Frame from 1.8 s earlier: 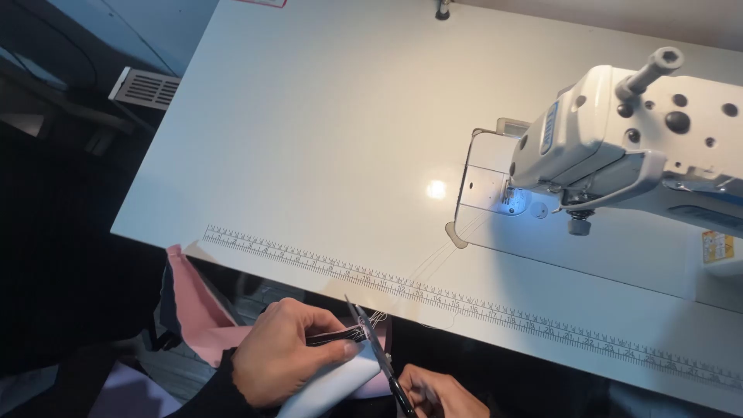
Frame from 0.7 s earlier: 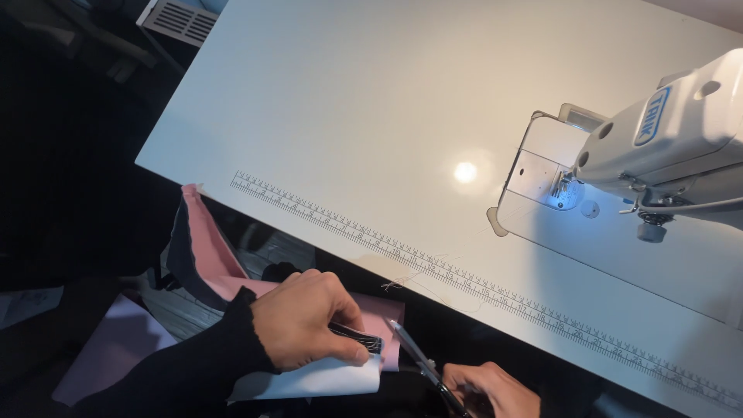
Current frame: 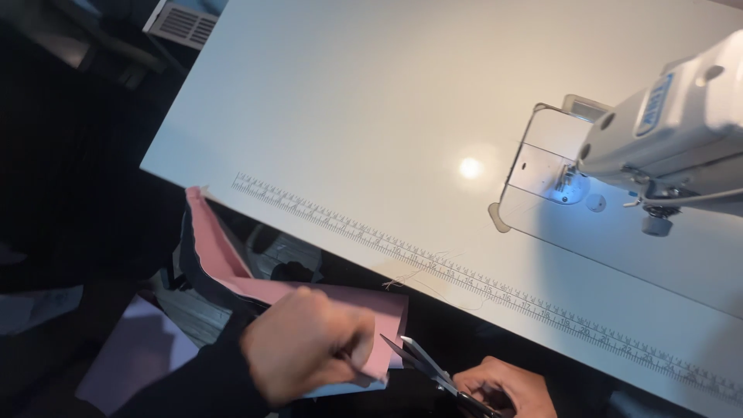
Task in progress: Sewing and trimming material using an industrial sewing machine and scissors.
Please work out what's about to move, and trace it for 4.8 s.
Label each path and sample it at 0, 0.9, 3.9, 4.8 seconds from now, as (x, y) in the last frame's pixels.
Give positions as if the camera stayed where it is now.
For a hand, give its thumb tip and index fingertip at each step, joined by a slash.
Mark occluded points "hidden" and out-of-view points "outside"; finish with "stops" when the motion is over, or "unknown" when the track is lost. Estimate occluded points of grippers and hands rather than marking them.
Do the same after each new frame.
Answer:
black-handled scissors: (447, 382) (462, 395) outside outside
pink, black and white fabric piece: (279, 308) (302, 313) (274, 312) (378, 288)
left hand: (360, 375)/(354, 352) (372, 376)/(347, 390) (435, 360)/(435, 333) (519, 260)/(509, 254)
right hand: (472, 400)/(462, 374) outside/(504, 384) (494, 375)/(425, 329) (498, 292)/(491, 285)

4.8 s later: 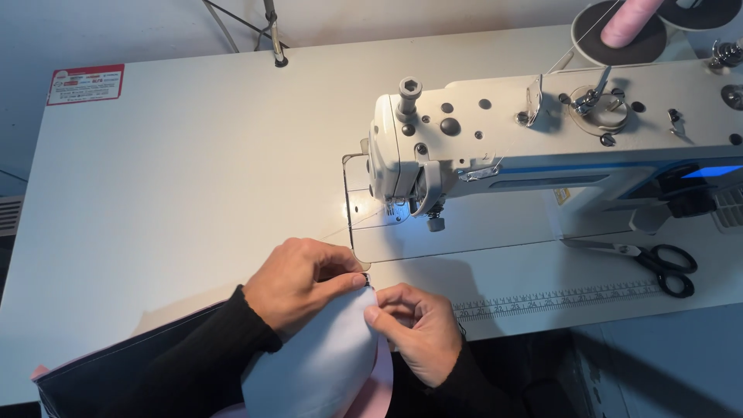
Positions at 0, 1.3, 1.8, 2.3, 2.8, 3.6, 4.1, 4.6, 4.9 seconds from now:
pink, black and white fabric piece: (261, 366) (303, 317) (260, 299) (246, 300) (257, 300) (232, 335) (219, 362) (223, 347) (226, 351)
left hand: (361, 284)/(360, 279) (377, 216)/(359, 214) (375, 196)/(368, 187) (370, 194)/(361, 191) (323, 230)/(320, 214) (325, 382)/(323, 372) (354, 369)/(346, 320) (379, 257)/(388, 227) (377, 258)/(386, 227)
right hand: (374, 310)/(369, 306) (389, 236)/(391, 232) (386, 226)/(390, 225) (386, 227)/(390, 223) (393, 262)/(410, 248) (400, 262)/(412, 256) (399, 268)/(408, 262) (397, 291)/(411, 282) (401, 364)/(400, 358)

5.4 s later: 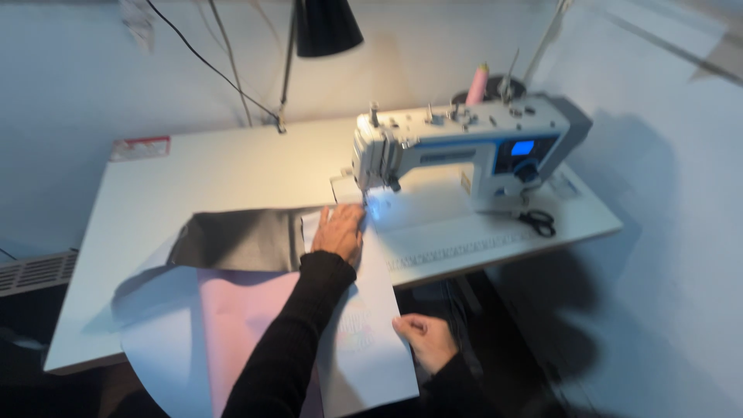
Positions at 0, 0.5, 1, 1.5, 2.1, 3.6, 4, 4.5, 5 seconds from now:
pink, black and white fabric piece: (265, 302) (264, 308) (267, 299) (266, 292) (279, 283) (305, 275) (298, 277) (291, 270) (274, 254)
left hand: (359, 232)/(361, 215) (355, 232)/(359, 217) (353, 226)/(359, 208) (352, 216)/(359, 201) (353, 213)/(358, 200) (363, 186)/(361, 182) (360, 186)/(353, 185) (358, 180)/(351, 178) (356, 166)/(348, 165)
right hand: (396, 324)/(394, 328) (391, 325)/(390, 330) (392, 317)/(389, 322) (388, 311)/(386, 315) (395, 304)/(393, 309) (412, 354)/(411, 360) (415, 353)/(412, 365) (414, 342)/(409, 353) (395, 333)/(388, 342)

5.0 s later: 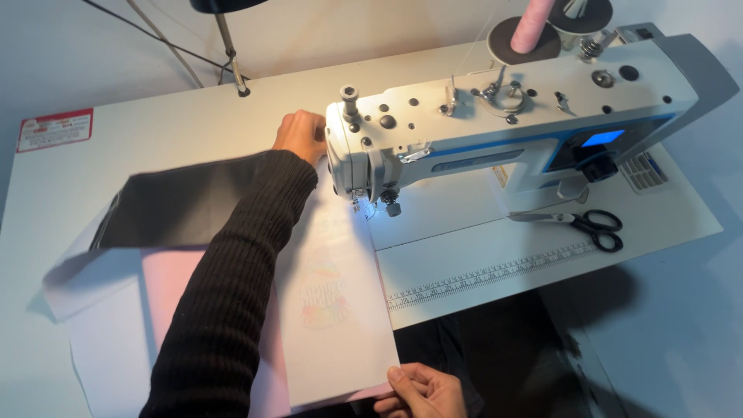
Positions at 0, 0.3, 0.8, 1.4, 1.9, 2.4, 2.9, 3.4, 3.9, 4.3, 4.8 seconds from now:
pink, black and white fabric piece: (226, 284) (217, 271) (219, 262) (227, 262) (235, 262) (217, 265) (210, 263) (228, 249) (206, 245) (206, 253) (208, 264)
left hand: (335, 140)/(323, 138) (331, 134)/(329, 127) (328, 130)/(324, 124) (341, 227)/(341, 193) (351, 231)/(345, 190) (347, 234)/(341, 190) (324, 194)/(332, 179) (339, 137)/(326, 119) (332, 128)/(325, 124) (324, 127)/(318, 123) (318, 129)/(311, 123)
right hand: (395, 370)/(387, 376) (386, 352)/(382, 365) (385, 339)/(383, 359) (404, 333)/(401, 341) (452, 332)/(465, 326) (377, 356)/(383, 305) (368, 370)/(382, 320) (389, 360)/(393, 326) (380, 349)/(381, 331) (391, 348)/(388, 333) (404, 348)/(404, 329)

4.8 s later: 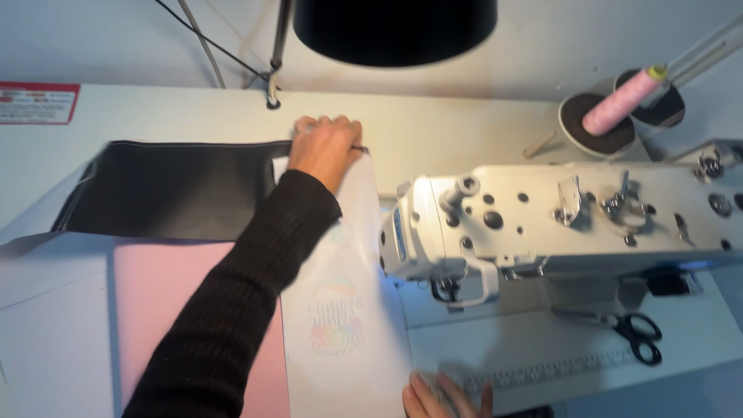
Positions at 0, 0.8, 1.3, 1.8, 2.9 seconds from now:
pink, black and white fabric piece: (203, 290) (201, 283) (195, 279) (199, 267) (211, 290)
left hand: (361, 153)/(354, 145) (357, 146)/(345, 140) (355, 139)/(341, 134) (352, 132)/(342, 122) (373, 378)/(372, 315)
right hand: (407, 409)/(411, 389) (357, 409)/(394, 324) (353, 401)/(393, 316) (354, 391)/(392, 307) (383, 406)/(410, 342)

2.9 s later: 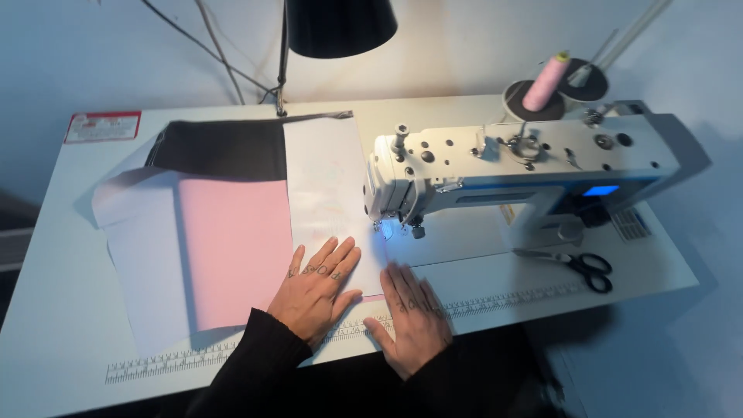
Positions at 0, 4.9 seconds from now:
pink, black and white fabric piece: (238, 226) (226, 293)
left hand: (358, 293)/(356, 249) (299, 332)/(281, 307)
right hand: (369, 319)/(388, 271) (444, 325)/(428, 289)

